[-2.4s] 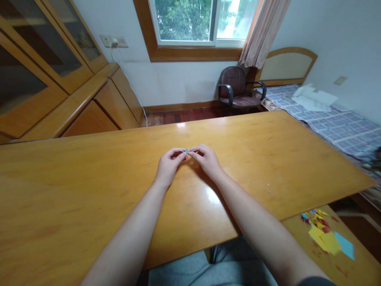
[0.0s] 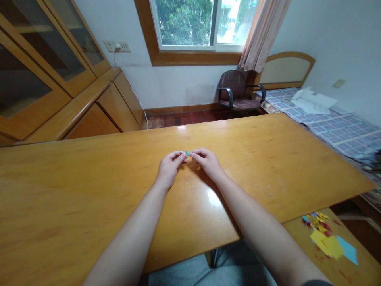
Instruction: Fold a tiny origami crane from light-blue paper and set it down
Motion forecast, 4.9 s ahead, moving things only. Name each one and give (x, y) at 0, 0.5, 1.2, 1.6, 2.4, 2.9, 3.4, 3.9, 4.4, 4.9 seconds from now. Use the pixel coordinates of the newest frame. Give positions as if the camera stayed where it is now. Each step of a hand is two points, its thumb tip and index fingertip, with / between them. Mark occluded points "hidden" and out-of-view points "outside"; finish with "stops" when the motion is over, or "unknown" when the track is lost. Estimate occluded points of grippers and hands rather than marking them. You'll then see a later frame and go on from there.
left hand: (186, 155)/(186, 156) (187, 156)/(186, 157) (188, 159)/(185, 161) (187, 163)/(179, 165) (187, 161)/(180, 165) (186, 160)/(181, 163) (186, 157)/(183, 159) (188, 157)/(186, 157) (188, 160)/(183, 163) (186, 160)/(182, 163)

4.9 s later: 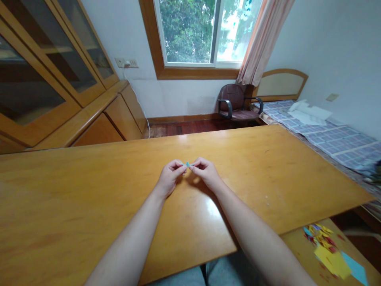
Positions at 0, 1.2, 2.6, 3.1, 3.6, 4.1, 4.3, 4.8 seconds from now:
left hand: (187, 168)/(183, 171) (185, 163)/(185, 163) (186, 164)/(187, 164) stops

